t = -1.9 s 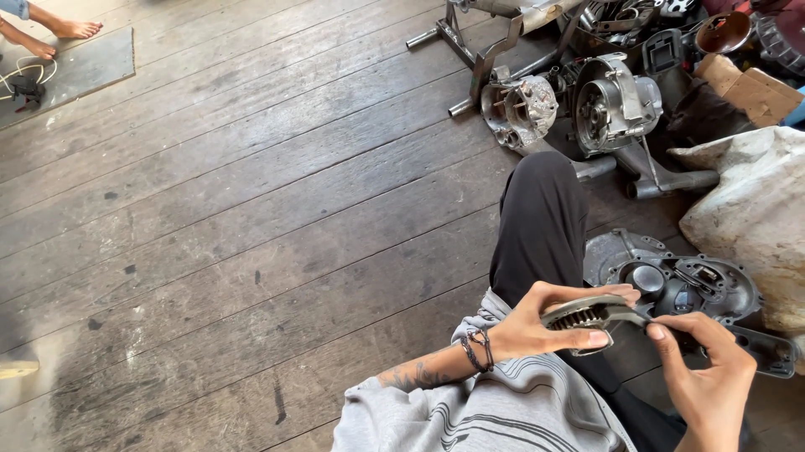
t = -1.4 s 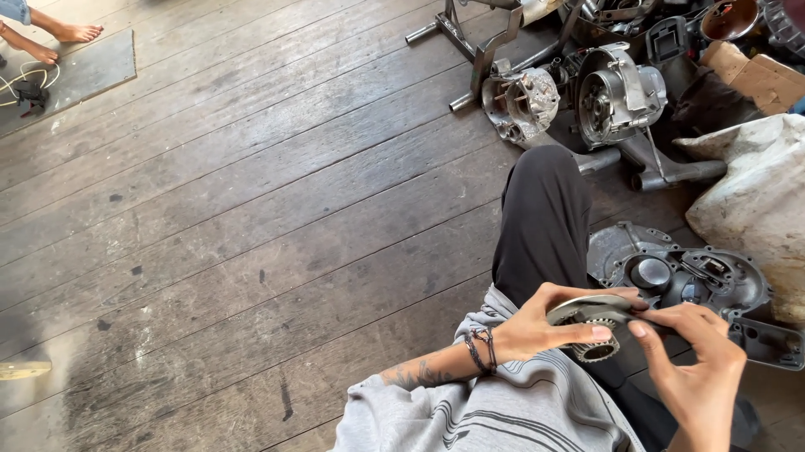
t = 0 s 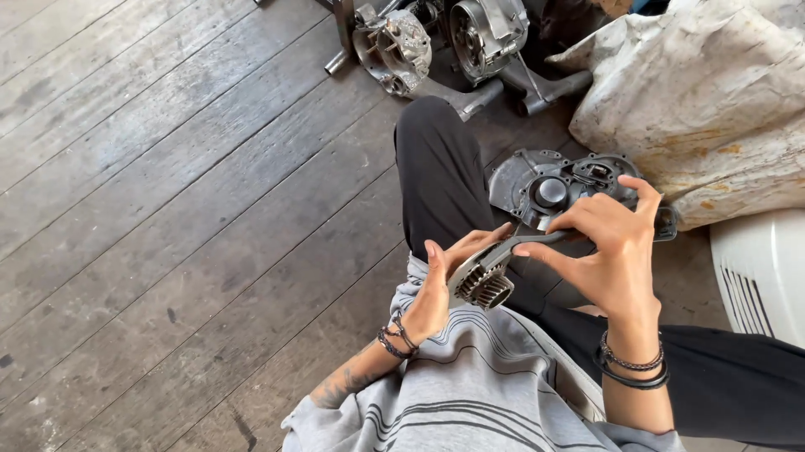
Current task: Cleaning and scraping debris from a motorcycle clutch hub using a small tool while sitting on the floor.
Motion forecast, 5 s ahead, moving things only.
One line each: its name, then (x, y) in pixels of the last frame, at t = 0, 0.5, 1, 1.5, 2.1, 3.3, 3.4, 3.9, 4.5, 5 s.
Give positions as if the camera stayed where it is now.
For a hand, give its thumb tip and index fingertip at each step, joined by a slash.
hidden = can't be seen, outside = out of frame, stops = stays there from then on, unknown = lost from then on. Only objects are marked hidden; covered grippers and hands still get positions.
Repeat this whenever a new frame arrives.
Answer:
metal clutch hub with gear: (482, 276) (483, 280) (486, 262) (536, 283) (538, 284) (519, 264) (520, 261) (498, 258) (494, 255) (498, 247)
curved metal lever tool: (560, 234) (560, 228) (556, 256) (609, 272) (598, 290) (587, 245) (596, 243) (565, 237) (564, 232) (546, 219)
left hand: (430, 242)/(511, 229) (426, 246)/(508, 230) (481, 241)/(499, 208) (548, 314)/(553, 267) (549, 320)/(553, 263) (526, 289)/(539, 230) (523, 288)/(540, 231) (498, 285)/(516, 228) (490, 279)/(515, 227) (496, 271)/(518, 218)
right hand: (513, 244)/(554, 236) (497, 254)/(537, 233) (550, 272)/(536, 273) (578, 274)/(575, 275) (570, 275)/(583, 303) (558, 242)/(574, 243) (567, 238)/(582, 239) (531, 240)/(547, 232) (533, 236)/(550, 229) (540, 230)/(539, 215)

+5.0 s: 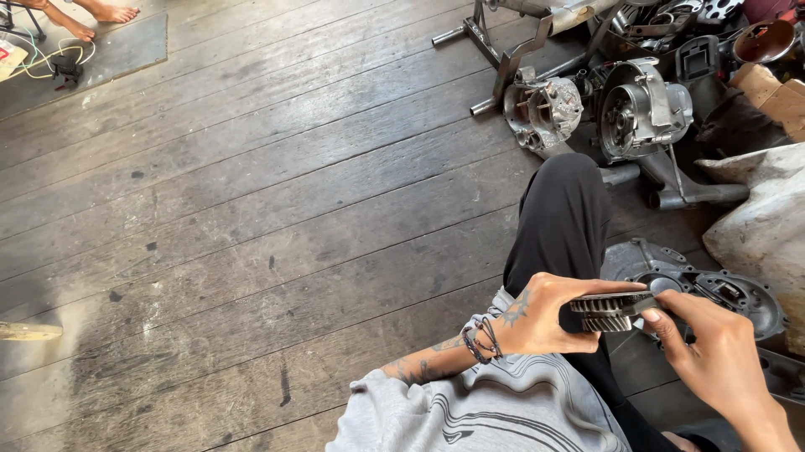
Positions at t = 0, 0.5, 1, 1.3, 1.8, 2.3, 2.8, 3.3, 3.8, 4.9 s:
metal clutch hub with gear: (606, 310) (605, 313) (604, 311) (605, 314) (601, 317) (616, 315) (640, 347) (642, 347) (636, 349) (615, 327)
curved metal lever tool: (660, 308) (656, 308) (661, 305) (664, 304) (661, 313) (707, 313) (751, 345) (739, 351) (739, 344) (681, 304)
left hand: (593, 333)/(639, 289) (599, 335)/(639, 289) (612, 343)/(635, 284) (619, 351)/(636, 281) (614, 351)/(632, 289) (620, 348)/(623, 295) (656, 386)/(659, 319) (663, 383)/(674, 314) (655, 384)/(674, 318) (630, 371)/(649, 291)
right hand: (651, 315)/(653, 301) (649, 315)/(644, 326) (656, 306)/(649, 324) (658, 302)/(669, 329) (652, 310)/(658, 337) (714, 302)/(695, 309) (671, 339)/(726, 335) (638, 348)/(703, 337) (630, 346)/(687, 343) (600, 318)/(648, 305)

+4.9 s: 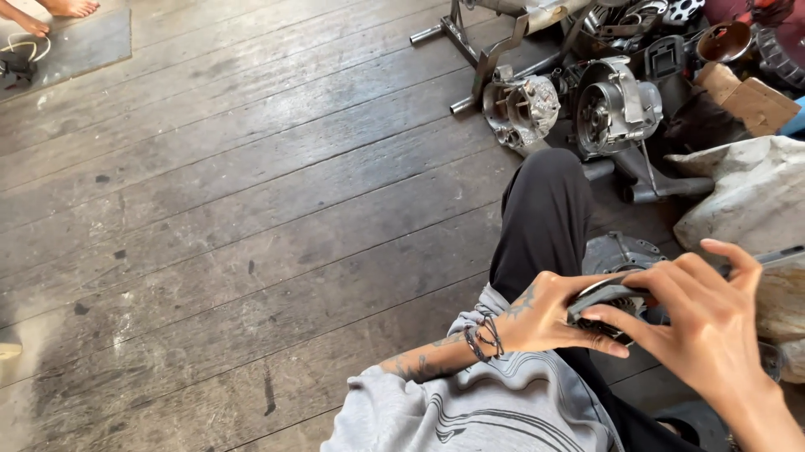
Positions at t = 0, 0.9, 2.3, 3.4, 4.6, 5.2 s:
metal clutch hub with gear: (604, 314) (602, 309) (673, 305) (606, 308) (593, 268) (592, 282)
curved metal lever tool: (667, 289) (662, 289) (781, 298) (662, 269) (690, 232) (665, 250)
left hand: (620, 356)/(635, 278) (621, 357)/(632, 283) (611, 312)/(617, 305) (585, 272)/(554, 299) (604, 282)/(612, 266) (616, 322)/(603, 292)
right hand: (589, 306)/(635, 291) (586, 307)/(633, 297) (730, 281)/(722, 303) (632, 282)/(623, 274) (679, 244)/(675, 227) (642, 261)/(661, 245)

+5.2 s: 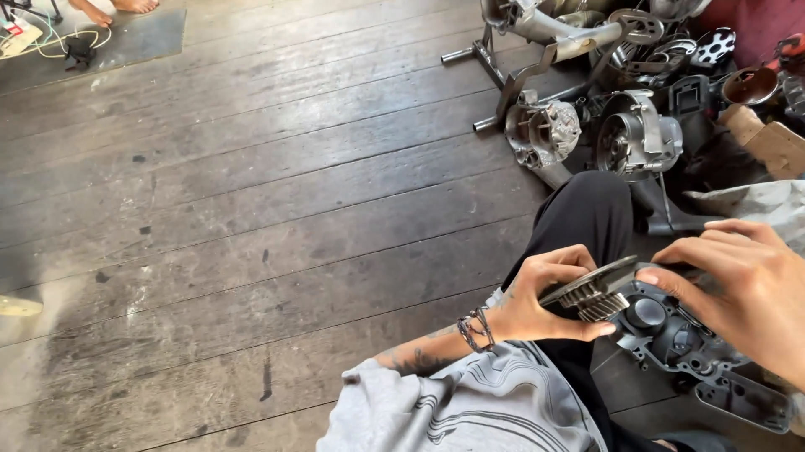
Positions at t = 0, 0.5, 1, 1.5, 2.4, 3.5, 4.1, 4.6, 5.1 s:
metal clutch hub with gear: (591, 291) (587, 300) (571, 275) (578, 296) (573, 281) (555, 264) (551, 263) (553, 262) (534, 273)
curved metal lever tool: (667, 269) (659, 280) (683, 265) (656, 276) (624, 296) (648, 306) (645, 301) (657, 300) (641, 300)
left hand: (611, 331)/(601, 302) (611, 338)/(602, 309) (594, 310)/(593, 264) (603, 334)/(599, 312) (590, 319)/(591, 283) (567, 290)/(548, 252) (565, 286)/(541, 253) (569, 290)/(543, 251) (534, 314)/(516, 275)
right hand: (643, 278)/(664, 264) (651, 283)/(666, 287) (681, 263)/(692, 271) (612, 274)/(633, 281) (628, 287)/(623, 320) (578, 306)/(617, 308) (581, 302)/(620, 303) (596, 298)/(637, 299) (575, 305)/(619, 306)

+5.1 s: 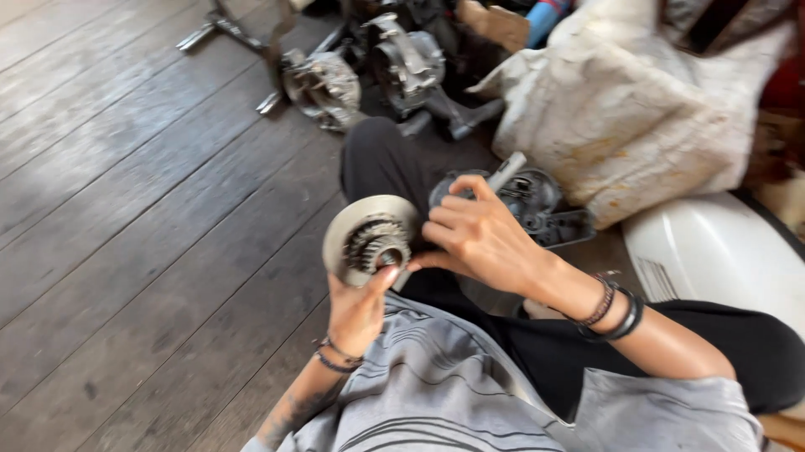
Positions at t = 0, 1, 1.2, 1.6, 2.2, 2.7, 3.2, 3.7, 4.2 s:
metal clutch hub with gear: (372, 241) (398, 253) (415, 261) (417, 265) (433, 273) (425, 278) (439, 282) (441, 287) (437, 274)
curved metal lever tool: (453, 226) (448, 237) (469, 200) (471, 235) (499, 204) (491, 245) (495, 243) (505, 249) (498, 237)
left hand: (391, 278)/(358, 252) (421, 294)/(388, 254) (441, 301)/(415, 260) (442, 300)/(425, 266) (452, 310)/(436, 273) (439, 317)/(424, 268) (459, 323)/(451, 277) (456, 326)/(436, 266) (457, 319)/(438, 257)
right hand: (407, 262)/(440, 242) (455, 242)/(455, 239) (479, 204)/(469, 209) (468, 235)/(469, 234) (500, 205)/(500, 205) (471, 250)/(483, 239) (475, 247)/(486, 238) (478, 252)/(458, 214) (494, 233)/(475, 205)

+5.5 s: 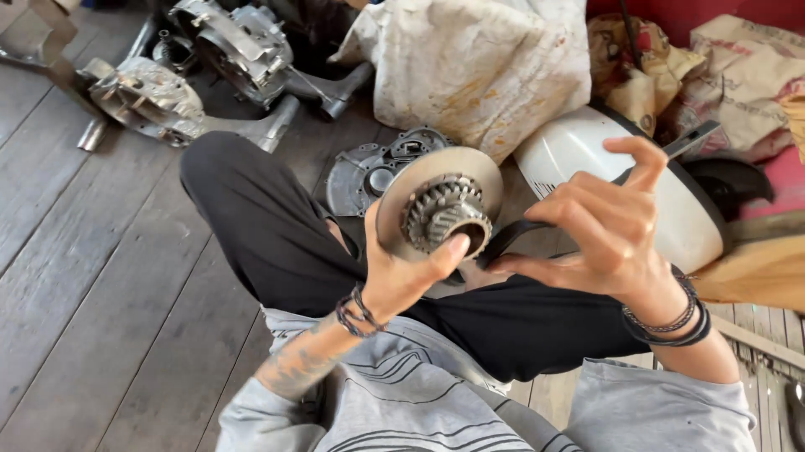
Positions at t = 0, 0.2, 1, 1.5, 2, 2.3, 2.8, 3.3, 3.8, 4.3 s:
metal clutch hub with gear: (440, 206) (443, 235) (417, 218) (421, 212) (420, 212) (423, 214) (422, 201) (416, 38) (429, 82) (431, 161)
curved metal lever tool: (579, 201) (590, 211) (537, 199) (538, 191) (520, 202) (521, 205) (538, 93) (505, 106) (482, 157) (521, 173)
left hand: (457, 245)/(393, 194) (457, 272)/(400, 220) (431, 262)/(391, 217) (364, 229)/(397, 186) (359, 231)/(401, 184) (361, 230)/(405, 188) (362, 198)/(407, 179) (404, 30)/(404, 16) (437, 89)/(419, 73) (437, 173)/(416, 145)
right hand: (483, 259)/(536, 217) (486, 267)/(535, 232) (439, 273)/(496, 240) (457, 259)/(499, 208) (461, 256)/(491, 208) (455, 275)/(488, 227) (529, 103)/(527, 90) (490, 118)/(500, 101) (469, 157)/(469, 154) (514, 178)/(516, 166)

